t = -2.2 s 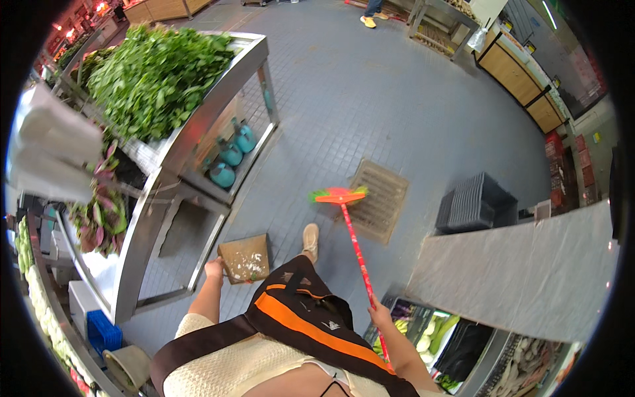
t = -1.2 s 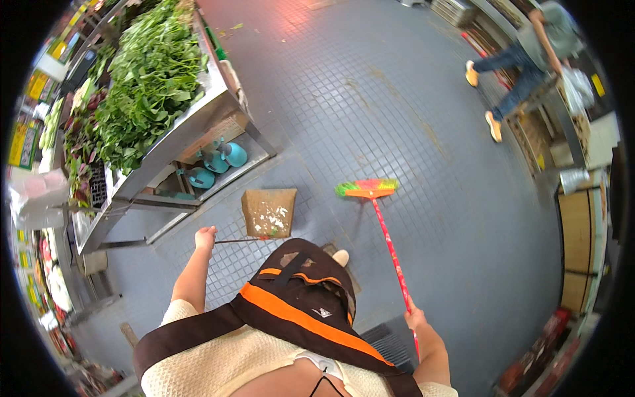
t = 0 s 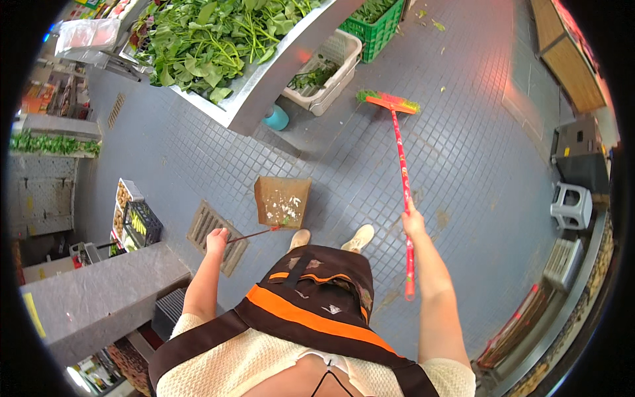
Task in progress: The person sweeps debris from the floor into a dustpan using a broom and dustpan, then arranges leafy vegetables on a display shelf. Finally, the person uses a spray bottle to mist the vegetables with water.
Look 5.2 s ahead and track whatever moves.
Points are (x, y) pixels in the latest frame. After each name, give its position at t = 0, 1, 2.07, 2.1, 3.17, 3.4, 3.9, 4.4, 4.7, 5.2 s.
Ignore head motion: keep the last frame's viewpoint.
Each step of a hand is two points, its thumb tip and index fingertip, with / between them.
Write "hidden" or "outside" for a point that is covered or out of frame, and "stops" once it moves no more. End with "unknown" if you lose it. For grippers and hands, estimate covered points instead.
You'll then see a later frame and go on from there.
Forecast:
red broom with green bristles: (404, 174) (450, 82) (478, 5) (477, 5) (481, 38) (473, 41) (498, 49) (503, 67) (486, 58) (464, 73)
brown long-handled dustpan: (282, 202) (336, 186) (442, 60) (444, 59) (442, 64) (446, 61) (450, 61) (446, 67) (450, 68) (445, 90)
left hand: (224, 229)/(227, 233) (306, 231)/(309, 235) (433, 79)/(432, 84) (436, 77)/(434, 82) (454, 73)/(453, 76) (455, 70)/(454, 73) (453, 66)/(451, 69) (451, 68)/(449, 71) (453, 76)/(449, 78) (453, 103)/(451, 105)
right hand: (404, 218)/(410, 200) (509, 109)/(499, 102) (486, 19)/(483, 14) (484, 18)/(481, 14) (506, 61)/(497, 51) (496, 65)/(487, 55) (516, 70)/(509, 60) (538, 94)/(526, 84) (514, 80)/(502, 68) (496, 95)/(483, 85)

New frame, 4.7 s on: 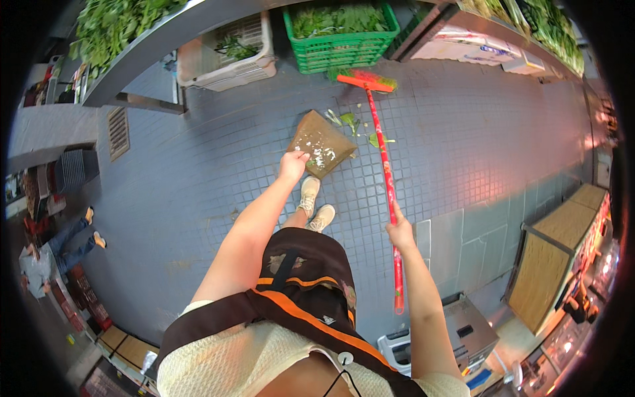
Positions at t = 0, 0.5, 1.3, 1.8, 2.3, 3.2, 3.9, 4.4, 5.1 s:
red broom with green bristles: (387, 174) (317, 164) (327, 227) (310, 198) (292, 235) (243, 239) (247, 239) (228, 203) (169, 203)
brown long-handled dustpan: (319, 145) (284, 160) (275, 160) (274, 162) (253, 166) (234, 178) (217, 188) (190, 191) (179, 181)
left hand: (307, 155)/(305, 154) (272, 181)/(272, 180) (281, 166)/(279, 166) (258, 163)/(257, 163) (237, 185)/(238, 184) (221, 183)/(222, 183) (184, 203)/(185, 202) (165, 197)/(167, 198) (154, 181)/(157, 184)
right hand: (391, 230)/(396, 204) (330, 220)/(331, 195) (308, 277)/(327, 256) (303, 256)/(316, 230) (288, 325)/(306, 298) (263, 319)/(272, 290) (257, 302)/(266, 275) (227, 256)/(230, 236) (176, 260)/(175, 238)

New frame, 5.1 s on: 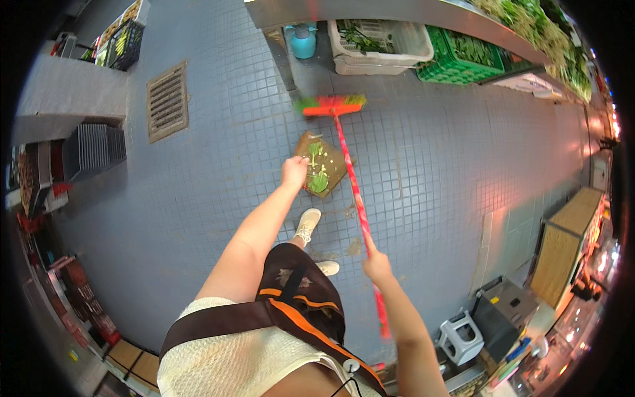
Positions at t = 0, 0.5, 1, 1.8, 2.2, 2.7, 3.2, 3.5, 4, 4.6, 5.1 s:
red broom with green bristles: (355, 189) (368, 232) (348, 295) (314, 307) (293, 275) (293, 322) (308, 320) (306, 309) (296, 297) (355, 294) (443, 235)
brown long-handled dustpan: (319, 165) (316, 171) (317, 184) (318, 199) (315, 203) (315, 203) (315, 203) (315, 203) (314, 192) (312, 168) (306, 134)
left hand: (308, 159)/(306, 164) (305, 174)/(302, 173) (302, 198)/(301, 194) (307, 208)/(302, 202) (302, 218)/(313, 203) (80, 316)/(106, 354) unknown
right hand: (367, 261)/(368, 232) (347, 289)/(362, 263) (313, 334)/(334, 322) (265, 327)/(288, 322) (236, 329)/(258, 318) (259, 339)/(262, 338) (279, 338)/(278, 340) (264, 333)/(261, 336) (237, 329)/(234, 334) (308, 339)/(305, 343) (419, 293)/(415, 296)

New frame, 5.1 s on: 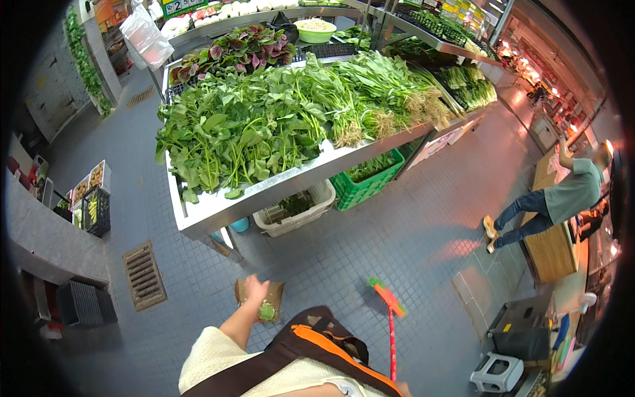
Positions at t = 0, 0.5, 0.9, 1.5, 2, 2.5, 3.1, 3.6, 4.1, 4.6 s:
red broom with green bristles: (392, 337) (424, 263) (436, 230) (443, 220) (458, 214) (462, 220) (465, 222) (484, 208) (508, 184) (488, 147)
tied bunch of water spinach with roots: (339, 107) (339, 107) (338, 107) (371, 75) (368, 92) (378, 92) (374, 100) stops
left hand: (268, 281)/(256, 276) (357, 123)/(330, 121) (350, 120)/(323, 113) (368, 82)/(368, 85) (368, 102)/(370, 102) (388, 101)/(359, 104) (387, 110)/(377, 98) (451, 155)/(449, 150) (471, 141)/(470, 141) (458, 117)/(456, 117)
right hand: (389, 386)/(388, 389) (428, 308)/(426, 312) (444, 277)/(444, 281) (457, 256)/(457, 258) (463, 240)/(468, 238) (464, 247)/(467, 247) (465, 248)/(468, 248) (488, 234)/(488, 237) (520, 185)/(520, 187) (491, 143)/(491, 144)

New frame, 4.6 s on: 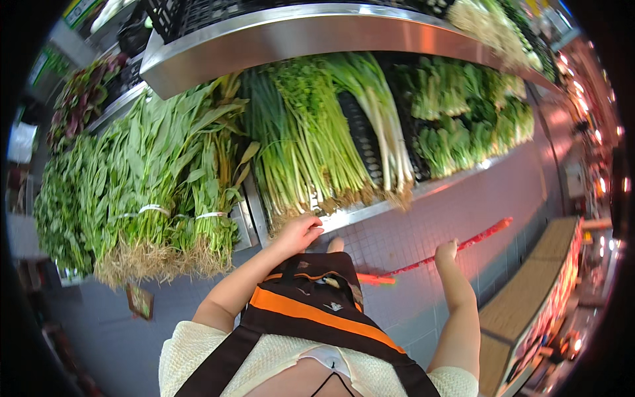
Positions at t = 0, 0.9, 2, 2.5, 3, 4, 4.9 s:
red broom with green bristles: (427, 261) (432, 185) stops
bunch of celery stalks: (327, 139) (338, 147) (333, 129) (333, 129) (333, 129) (343, 143) (339, 143)
green garlic stalk: hidden hidden (272, 179) (252, 168) (291, 182) hidden hidden
left hand: (320, 231)/(319, 226) (325, 147)/(309, 140) (254, 150)/(252, 145) (235, 151)/(233, 146) (293, 155)/(282, 137) (293, 123)/(292, 121) (289, 126)/(287, 118)
right hand: (440, 253)/(442, 252) (348, 164)/(358, 146) (312, 148)/(310, 138) (265, 171)/(263, 163) (304, 160)/(298, 151) (347, 152)/(348, 135) (330, 159)/(354, 134)

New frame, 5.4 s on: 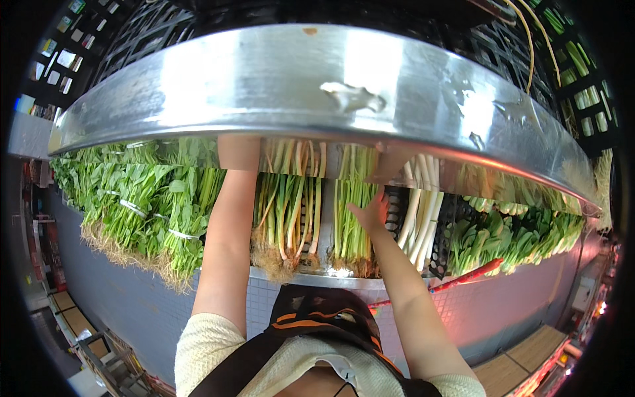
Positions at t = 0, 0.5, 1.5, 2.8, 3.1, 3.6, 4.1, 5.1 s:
red broom with green bristles: (437, 289) (437, 289) (431, 292) (300, 348) (209, 286) (126, 250) (124, 267) (101, 248)
brown long-handled dustpan: hidden hidden hidden (130, 235) (130, 235) (130, 235) (130, 235) (115, 249)
bunch of celery stalks: (355, 218) (356, 220) (375, 209) (263, 265) hidden hidden hidden hidden
left hand: (273, 114)/(273, 106) (339, 199)/(338, 198) (338, 232)/(337, 228) (155, 337)/(156, 337) (132, 321)/(133, 321) (98, 275)/(100, 277) (95, 247)/(93, 245) (82, 262)/(84, 266)
right hand: (350, 206)/(385, 183) (370, 215)/(380, 205) (429, 284)/(431, 274) (288, 322)/(292, 317) (227, 280)/(230, 278) (138, 252)/(142, 251) (133, 286)/(137, 286) (105, 263)/(108, 264)

